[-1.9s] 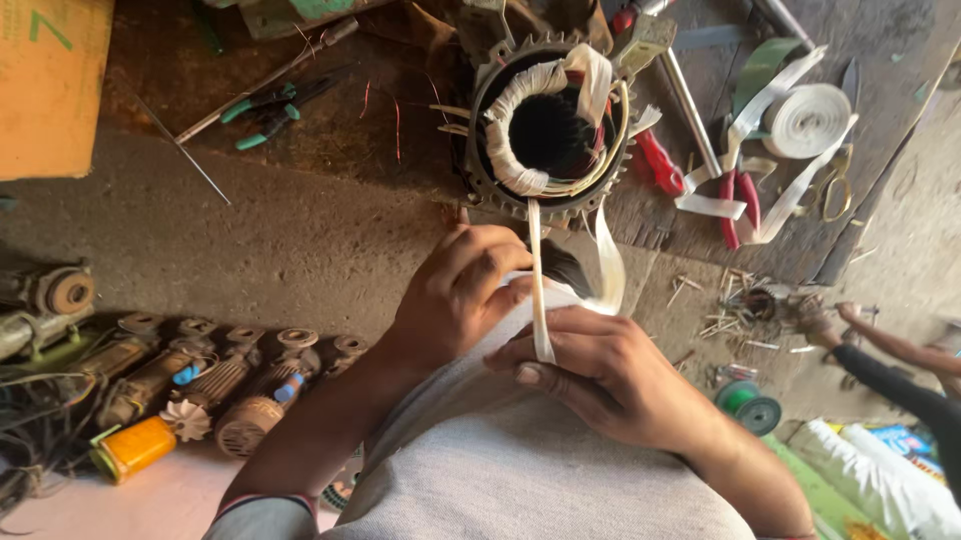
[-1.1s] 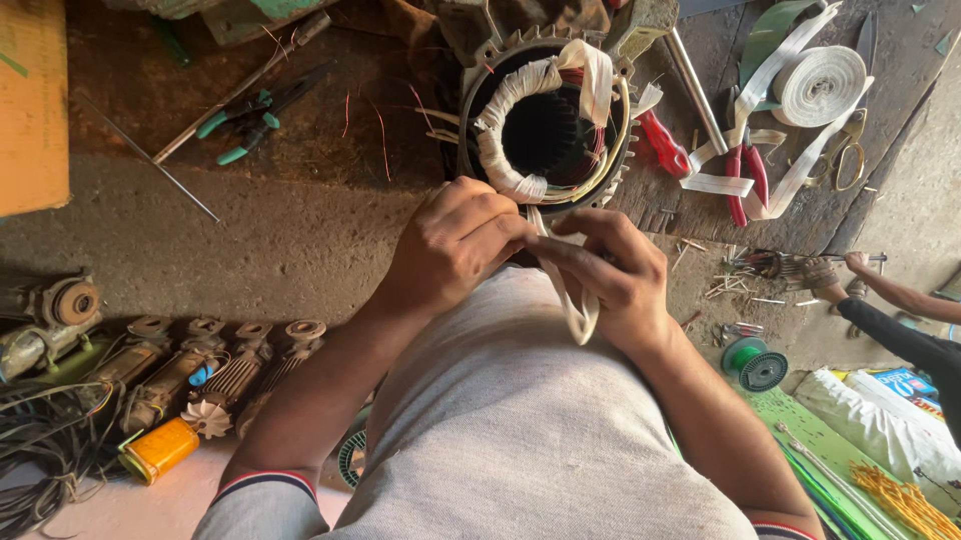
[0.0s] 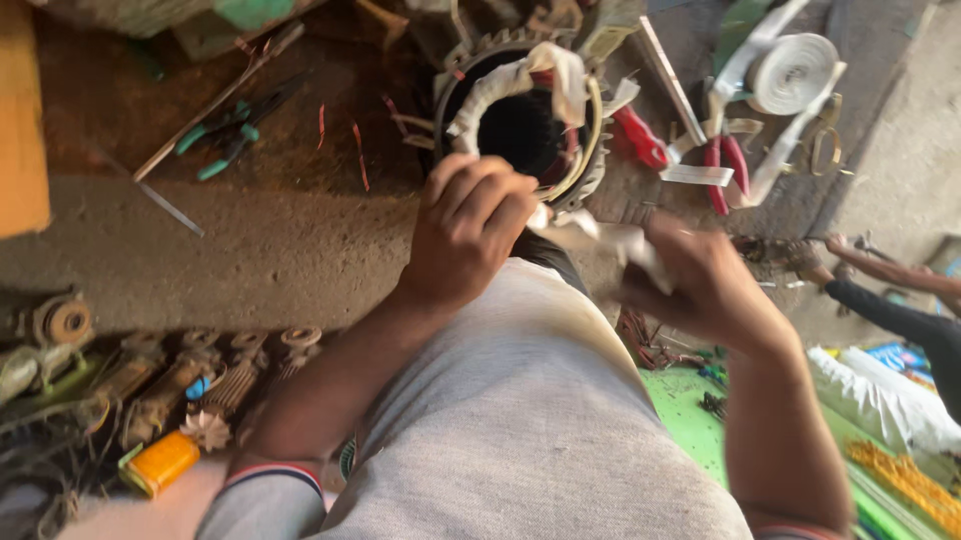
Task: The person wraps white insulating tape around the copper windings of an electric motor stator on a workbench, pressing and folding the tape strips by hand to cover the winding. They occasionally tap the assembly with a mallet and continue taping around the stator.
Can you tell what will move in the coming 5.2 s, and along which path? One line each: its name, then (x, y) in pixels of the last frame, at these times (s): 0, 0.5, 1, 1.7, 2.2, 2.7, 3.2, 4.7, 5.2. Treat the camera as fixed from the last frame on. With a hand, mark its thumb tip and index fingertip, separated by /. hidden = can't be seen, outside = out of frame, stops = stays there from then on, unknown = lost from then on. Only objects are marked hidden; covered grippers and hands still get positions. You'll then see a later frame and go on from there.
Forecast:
long white tape strip: (601, 234) (643, 301) (661, 276) (572, 222) (551, 208) (543, 207) (550, 212) (656, 293) (624, 248)
thin wire lacing needle: hidden (758, 388) hidden hidden (563, 145) (538, 134) hidden hidden hidden
left hand: (535, 194)/(533, 188) (539, 204)/(548, 187) (542, 202)/(554, 185) (525, 196)/(535, 186) (544, 217)/(536, 216) (543, 205)/(523, 222) (540, 213)/(532, 216) (582, 178)/(559, 153) (582, 198)/(547, 147)
right hand: (599, 282)/(609, 242) (774, 383)/(780, 371) (801, 290)/(820, 279) (634, 193)/(618, 175) (634, 157)/(614, 132) (587, 137)/(565, 116) (548, 127)/(537, 125) (745, 290)/(769, 239) (706, 279)/(668, 287)

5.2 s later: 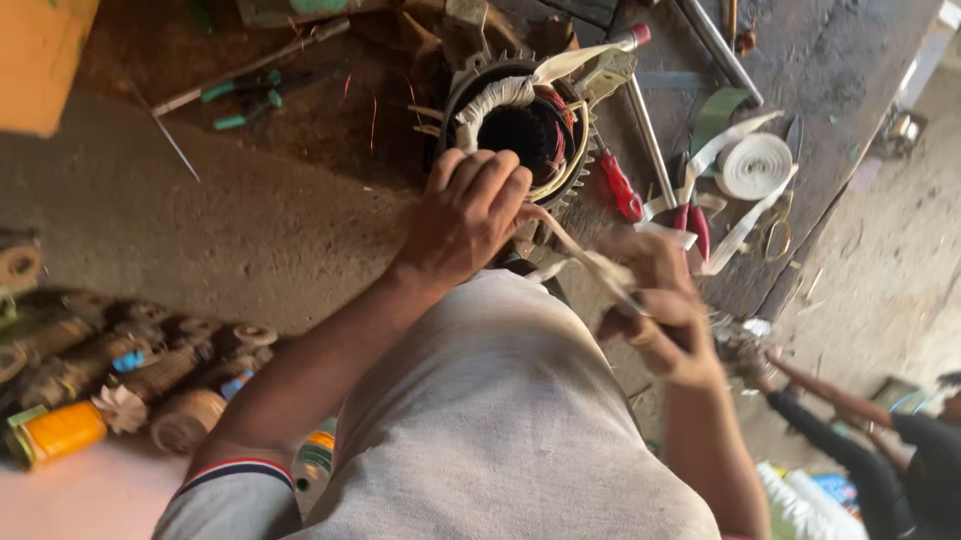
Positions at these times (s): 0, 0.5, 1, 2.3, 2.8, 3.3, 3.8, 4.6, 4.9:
electric motor stator: (514, 135) (520, 130) (514, 139) (520, 139) (529, 155) (525, 149) (498, 130) stops
long white tape strip: (589, 260) (574, 247) (565, 280) (514, 238) (517, 248) (515, 241) (472, 210) (536, 265) (538, 262)
red-tipped mallet with metal handle: (643, 117) (643, 117) (636, 90) (642, 108) (635, 167) (748, 37) (666, 110) (677, 137) (677, 137)
left hand: (559, 208)/(536, 157) (560, 187)/(528, 156) (469, 225)/(499, 238) (480, 207)/(500, 242) (477, 229)/(502, 262) (476, 220)/(496, 242) (458, 195)/(482, 238) (515, 252)/(505, 246) (523, 271)/(514, 253)
right hand: (655, 297)/(623, 306) (612, 369)/(617, 353) (628, 128)/(611, 132) (683, 176)/(662, 144) (641, 215)/(596, 157) (714, 74)/(706, 22) (637, 146)/(630, 113) (565, 326)/(540, 317) (525, 251)/(521, 225)

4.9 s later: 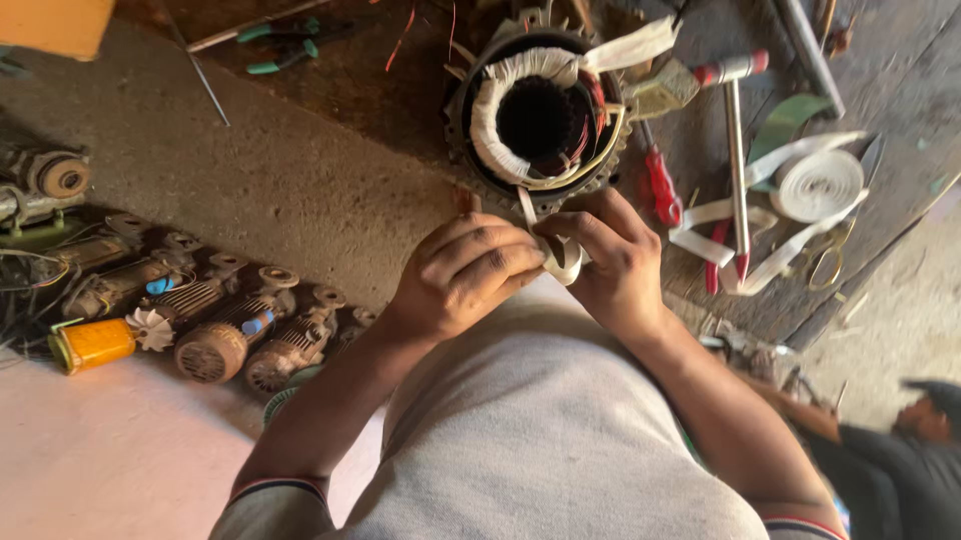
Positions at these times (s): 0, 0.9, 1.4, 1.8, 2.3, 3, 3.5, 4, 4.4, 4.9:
electric motor stator: (538, 116) (538, 116) (538, 112) (540, 115) (539, 108) (539, 108) (544, 105) (542, 107) (542, 108) (521, 105)
long white tape strip: (559, 262) (583, 228) (577, 220) (637, 292) (750, 301) (589, 188) (566, 193) (560, 188) (558, 187) (564, 181)
thin wire lacing needle: hidden hidden hidden (738, 370) hidden hidden hidden (572, 116) (560, 122) (553, 147)
left hand: (540, 270)/(534, 251) (512, 202)/(525, 196) (539, 178)/(541, 169) (537, 179)/(535, 184) (544, 170)/(547, 165) (551, 189)/(539, 171) (557, 186)/(559, 168) (542, 186)/(528, 201) (540, 188)/(530, 204) (572, 191)/(551, 175)
right hand: (547, 247)/(547, 221) (549, 203)/(567, 190) (583, 221)/(594, 212) (739, 391)/(742, 359) outside (704, 174)/(708, 140) (607, 198)/(590, 166) (623, 136)/(612, 107) (611, 140)/(579, 104) (570, 154)/(563, 156)

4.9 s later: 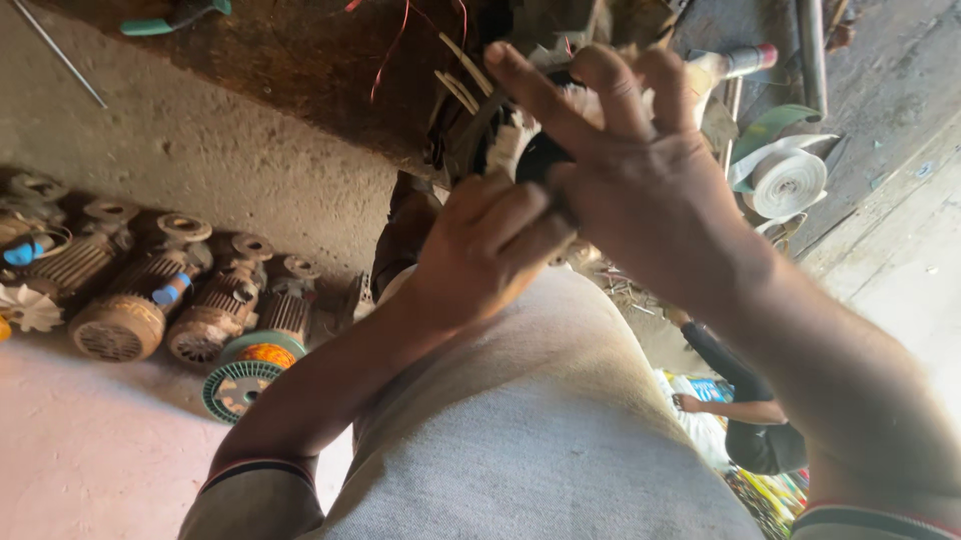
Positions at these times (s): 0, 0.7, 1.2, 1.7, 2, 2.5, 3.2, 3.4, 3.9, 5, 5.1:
electric motor stator: (533, 135) (576, 142) (578, 166) (574, 152) (570, 160) (560, 152) (557, 145) (555, 150) (555, 150) (564, 138) (568, 131)
long white tape strip: (589, 246) (600, 238) (614, 251) (717, 370) (673, 261) (647, 326) (604, 294) (599, 296) (584, 306) (574, 250) (576, 246)
red-tipped mallet with metal handle: (731, 120) (731, 120) (731, 120) (731, 120) (731, 120) (731, 120) (731, 120) (731, 120) (724, 108) (781, 338) (733, 321)
thin wire lacing needle: (578, 205) (567, 254) (601, 274) hidden hidden hidden hidden hidden hidden hidden hidden
left hand: (585, 238)/(565, 223) (603, 222)/(570, 202) (624, 224)/(599, 201) (624, 216)/(597, 189) (607, 236)/(619, 186) (592, 237)/(599, 197) (601, 243)/(565, 208) (541, 250)/(553, 249) (476, 196)/(520, 238) (498, 209)/(530, 238) (496, 212)/(531, 241)
right hand: (581, 187)/(573, 190) (586, 308)/(572, 298) (682, 326)/(693, 322) (784, 407)/(824, 407) (771, 346)/(827, 330) (642, 361)/(622, 343) (632, 373)/(632, 357) (653, 372)/(628, 373) (708, 130)/(739, 102) (694, 266)/(694, 267) (690, 262)/(686, 262)

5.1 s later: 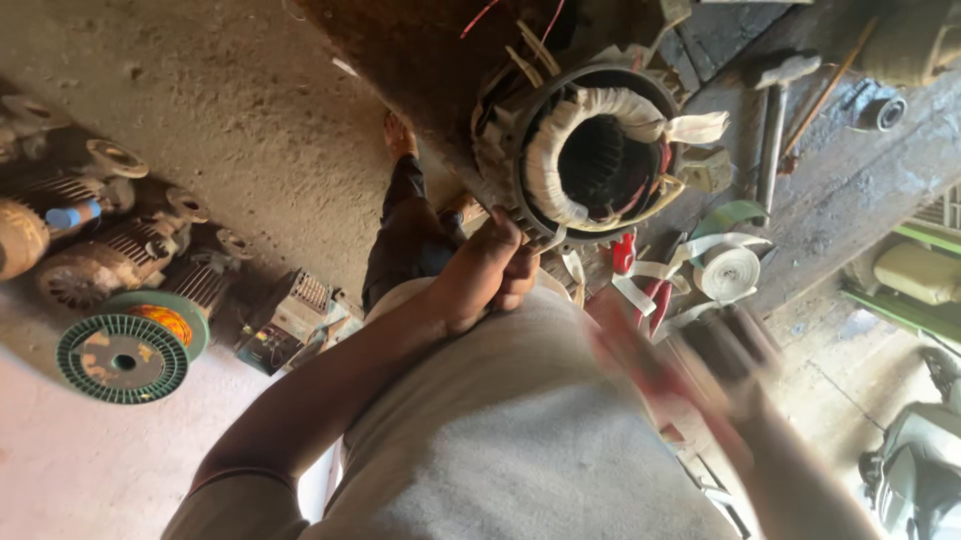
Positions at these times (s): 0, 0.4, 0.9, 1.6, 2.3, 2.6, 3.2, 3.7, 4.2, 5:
electric motor stator: (593, 150) (591, 154) (580, 158) (576, 109) (585, 121) stops
long white tape strip: (568, 258) (569, 262) (572, 266) (512, 250) (602, 340) (553, 319) (574, 285) (589, 284) (581, 297) (578, 252)
red-tipped mallet with metal handle: (676, 375) (678, 214) (684, 170) (735, 183) (719, 210) stops
thin wire lacing needle: hidden hidden hidden hidden hidden hidden (613, 338) (490, 288) (502, 260) (663, 321)
left hand: (506, 205)/(525, 245) (510, 208)/(518, 252) (507, 220)/(511, 259) (483, 81)/(483, 156) (430, 363)/(430, 355) (296, 306)/(288, 301) (509, 262)/(490, 255) (532, 342)/(549, 329) (559, 320)/(557, 308) (620, 343)/(629, 330)
right hand: (663, 297)/(661, 295) (699, 274)/(690, 241) (691, 263)/(663, 195) (725, 186)/(767, 137) (726, 317)/(691, 317) (681, 318)/(686, 294) (601, 370)/(628, 357) (533, 370)/(529, 356) (564, 345)/(584, 342) (609, 337)/(633, 328)

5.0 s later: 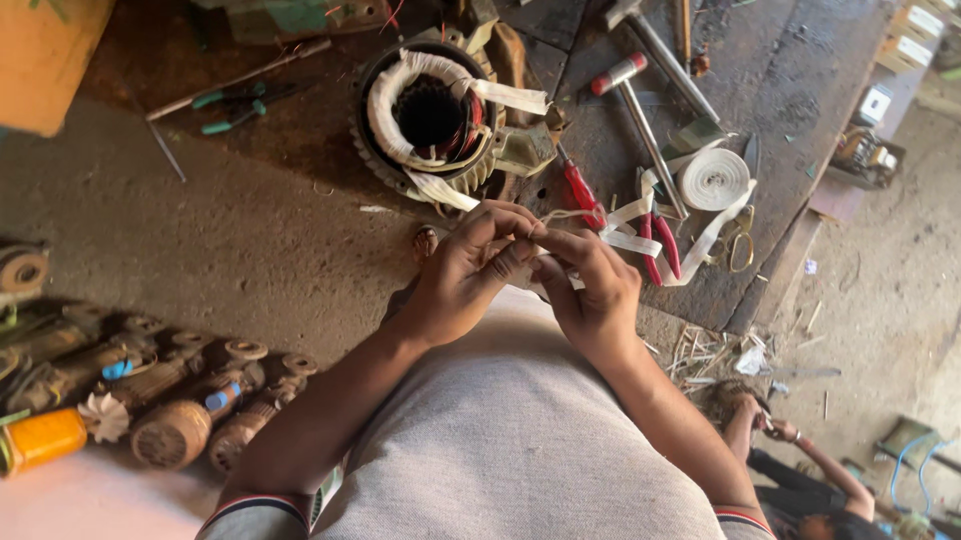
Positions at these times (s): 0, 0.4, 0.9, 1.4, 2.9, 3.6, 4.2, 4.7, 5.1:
electric motor stator: (429, 117) (429, 117) (429, 117) (429, 117) (432, 115) (433, 120) (421, 104) (423, 95) (422, 103)
long white tape strip: (453, 198) (457, 212) (448, 206) (444, 221) (435, 178) (437, 188) (455, 190) (487, 107) (558, 301)
thin wire lacing needle: (560, 218) (528, 297) (506, 221) (425, 246) (431, 131) (446, 129) hidden hidden hidden
left hand: (524, 249)/(534, 237) (503, 243)/(513, 243) (412, 193)/(434, 175) (416, 202)/(420, 194) (435, 184)/(435, 175) (438, 192)/(419, 199) (454, 173)/(446, 160) (433, 141)/(439, 129) (454, 151)/(443, 155)
right hand: (538, 258)/(543, 237) (536, 297)/(537, 262) (501, 225)/(500, 198) (432, 236)/(438, 202) (439, 140)/(446, 120) (473, 132)/(459, 108) (424, 122)/(430, 124) (403, 193)/(409, 157) (572, 345)/(588, 304)

